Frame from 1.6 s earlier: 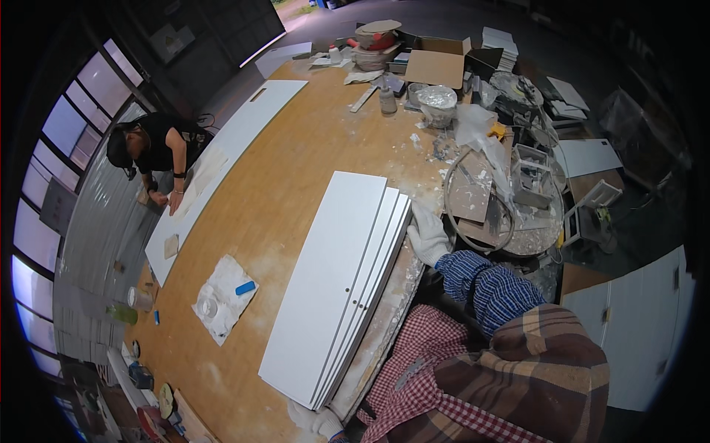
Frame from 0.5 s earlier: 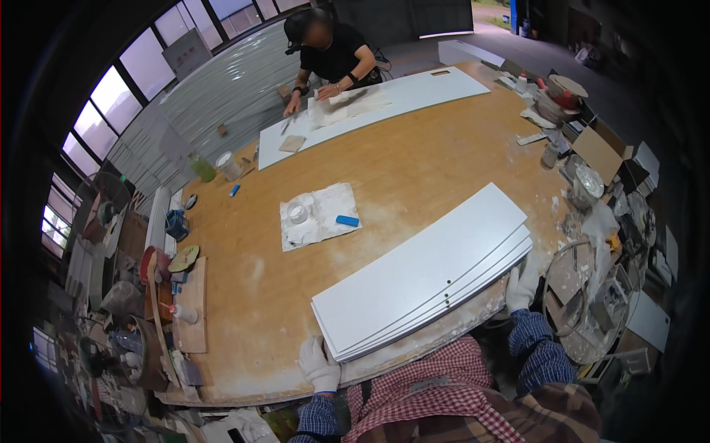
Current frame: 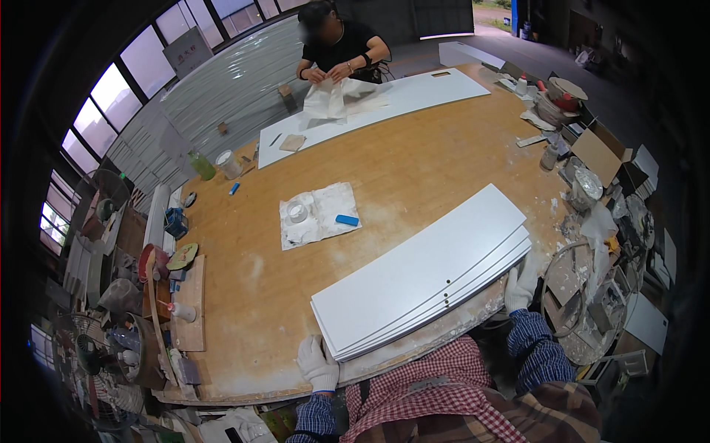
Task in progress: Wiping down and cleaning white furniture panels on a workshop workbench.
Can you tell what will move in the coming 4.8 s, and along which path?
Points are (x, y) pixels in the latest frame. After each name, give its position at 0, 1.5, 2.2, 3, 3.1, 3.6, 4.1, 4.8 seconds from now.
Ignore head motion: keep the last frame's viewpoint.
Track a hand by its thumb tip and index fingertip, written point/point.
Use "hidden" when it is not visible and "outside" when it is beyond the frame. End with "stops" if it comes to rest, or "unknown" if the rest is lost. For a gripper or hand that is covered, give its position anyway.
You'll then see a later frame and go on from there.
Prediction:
large cream wiping cloth: (338, 100) (338, 100) (338, 100) (338, 100) (338, 100) (338, 100) (388, 174) (372, 160)
left hand: (329, 349)/(319, 338) (328, 348)/(320, 339) (328, 348)/(318, 338) (310, 329)/(301, 322) (297, 295)/(285, 284) (345, 159)/(322, 148) (395, 193)/(366, 170) (342, 148)/(343, 146)

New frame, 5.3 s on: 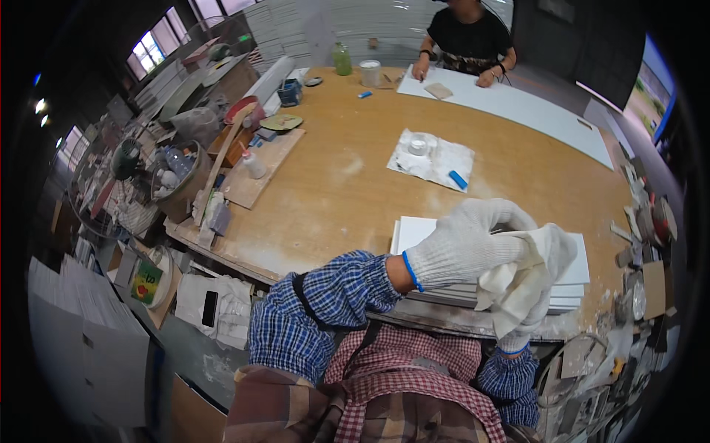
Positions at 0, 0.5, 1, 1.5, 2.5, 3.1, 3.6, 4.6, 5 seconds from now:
large cream wiping cloth: (524, 277) (358, 256) (455, 261) (526, 287) (631, 303) (613, 287) (477, 276) (513, 260) (505, 268)
small cream cloth scrap: hidden (308, 197) (246, 226) stops
left hand: (520, 244)/(523, 230) (256, 162)/(259, 146) (327, 229)/(318, 185) (447, 184)/(451, 185) (419, 160)/(423, 156) (437, 154)/(430, 119) (400, 311)/(405, 301) (475, 258)/(481, 230) (466, 259)/(463, 236)
right hand: (504, 272)/(553, 248) (507, 259)/(514, 240) (531, 235)/(512, 223) (552, 242)/(532, 237) (542, 239)/(524, 229) (553, 195)/(546, 189) (497, 328)/(500, 318) (507, 267)/(524, 252) (520, 256)/(522, 240)

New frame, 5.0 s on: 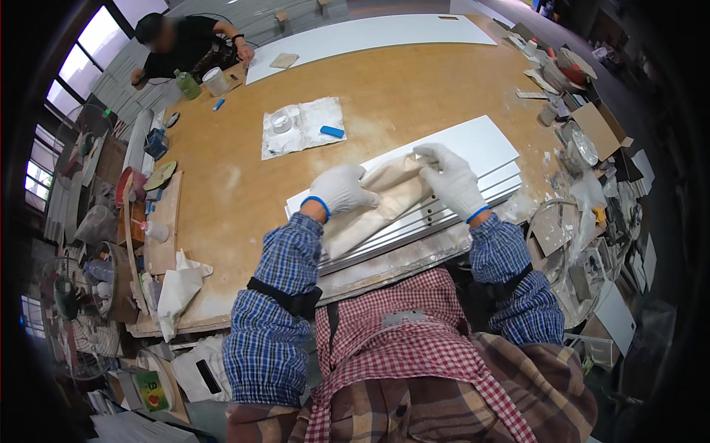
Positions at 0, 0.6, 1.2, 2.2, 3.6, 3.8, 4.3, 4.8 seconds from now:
large cream wiping cloth: (379, 202) (372, 198) (389, 225) (396, 190) (482, 166) (435, 176) (322, 238) (421, 180)
left hand: (373, 202)/(361, 182) (361, 178)/(359, 166) (387, 205)/(376, 194) (342, 196)/(328, 178) (327, 236)/(306, 231) (322, 235)/(300, 230) (329, 250)/(304, 226) (199, 297)/(188, 295)
right hand: (426, 170)/(420, 153) (408, 175)/(387, 180) (421, 157)/(413, 156) (365, 225)/(368, 206) (471, 162)/(471, 150) (414, 172)/(417, 153) (319, 273)/(302, 256) (415, 192)/(412, 171)

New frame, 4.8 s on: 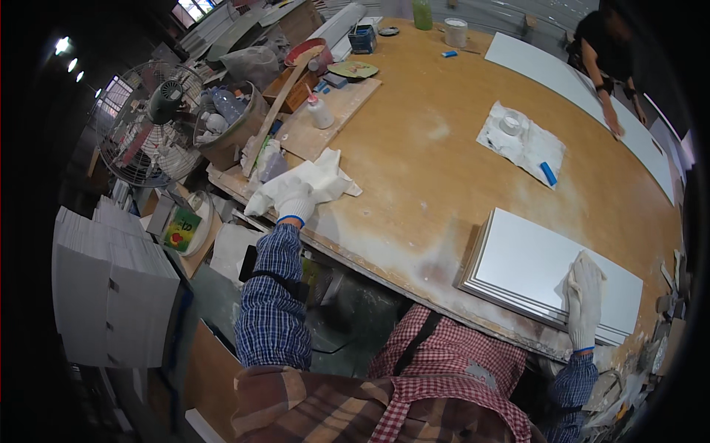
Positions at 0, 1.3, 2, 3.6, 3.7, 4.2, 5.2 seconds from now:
large cream wiping cloth: (582, 279) (584, 279) (631, 310) (583, 259) (541, 230) (513, 354) (610, 372)
small cream cloth scrap: (308, 183) (287, 124) stops
white grooved furniture panel: (560, 271) (560, 271) (560, 271) (560, 271) (560, 271) (568, 282) (583, 299)
left hand: (314, 200)/(304, 189) (394, 191)/(389, 164) (488, 241)/(486, 216) (480, 287)/(473, 228) (480, 285)/(474, 230) (479, 281)/(470, 221) (462, 307)/(488, 284)
right hand: (574, 285)/(581, 264) (564, 290)/(577, 266) (626, 294)/(632, 295) (566, 259)/(574, 240) (515, 242)/(522, 219) (539, 341)/(522, 337) (601, 385)/(611, 370)

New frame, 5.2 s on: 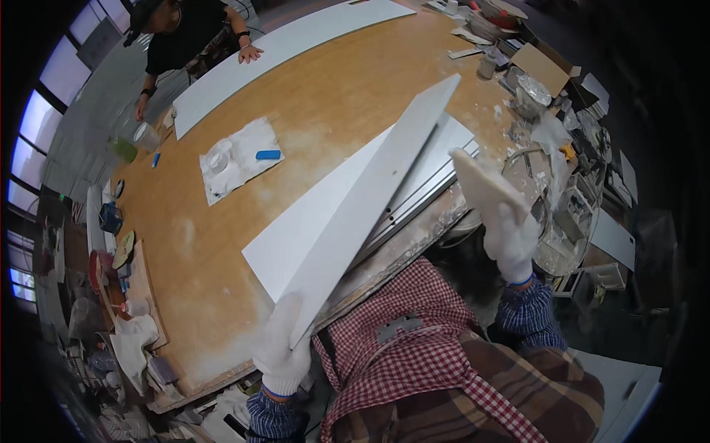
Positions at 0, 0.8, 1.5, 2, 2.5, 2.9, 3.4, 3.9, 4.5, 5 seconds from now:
large cream wiping cloth: (486, 190) (398, 152) (357, 196) (383, 186) (380, 177) (395, 129) (294, 320) (331, 284) (402, 178) (399, 183)
white grooved furniture panel: (372, 202) (360, 235) (354, 231) (355, 234) (346, 230) (337, 249) (359, 227) (352, 221) (344, 241) (340, 245)
left hand: (303, 330)/(291, 301) (294, 329)/(308, 314) (307, 342)/(316, 332) (298, 336)/(307, 325) (291, 327)/(296, 316) (295, 316)/(301, 304) (252, 325)/(288, 286) (250, 309)/(292, 271) (296, 360)/(293, 340) (292, 366)/(292, 348)
right hand: (493, 209)/(484, 188) (376, 180)/(372, 166) (345, 217)/(347, 210) (367, 205)/(367, 192) (367, 201)/(364, 186) (373, 141)/(371, 132) (318, 348)/(287, 346) (345, 309)/(317, 301) (398, 210)/(379, 179) (391, 220)/(375, 188)

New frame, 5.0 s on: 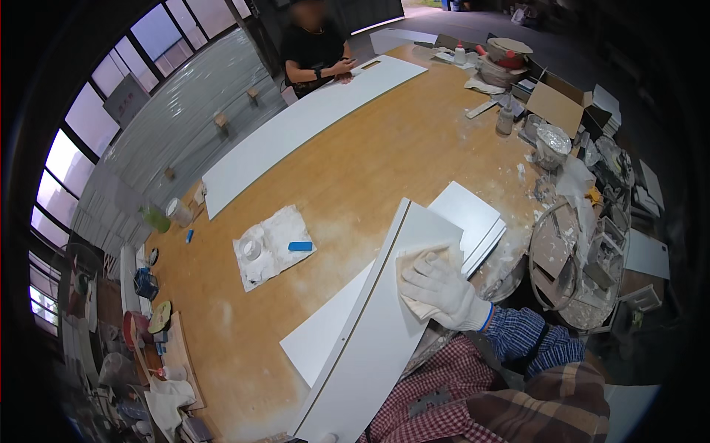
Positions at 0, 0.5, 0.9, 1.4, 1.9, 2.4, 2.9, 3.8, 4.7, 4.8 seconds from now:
large cream wiping cloth: (427, 279) (355, 355) (395, 247) (351, 398) (425, 242) (360, 364) (444, 234) hidden (439, 248) (439, 248)
white grooved furniture panel: (375, 330) (379, 320) (355, 348) (364, 328) (361, 323) (373, 315) (347, 355) (365, 371) (361, 365) (361, 365)
small blue block: (301, 246) (301, 246) (301, 246) (301, 246) (301, 246) (301, 246) (301, 246) (294, 235) (345, 245) (346, 242)
left hand: (329, 436)/(329, 419) (318, 431)/(321, 417) (297, 415)/(310, 401) (286, 415)/(299, 393) (284, 412)/(295, 395) (286, 410)/(302, 396) (271, 439)/(280, 427) outside stops
right hand: (421, 315)/(405, 285) (361, 374)/(349, 362) (368, 271)/(366, 257) (364, 424)/(348, 424) (405, 272)/(402, 254) (369, 387)/(348, 381) (440, 233)/(436, 193) (309, 236)/(309, 225) (355, 233)/(348, 237) (355, 231)/(349, 235)

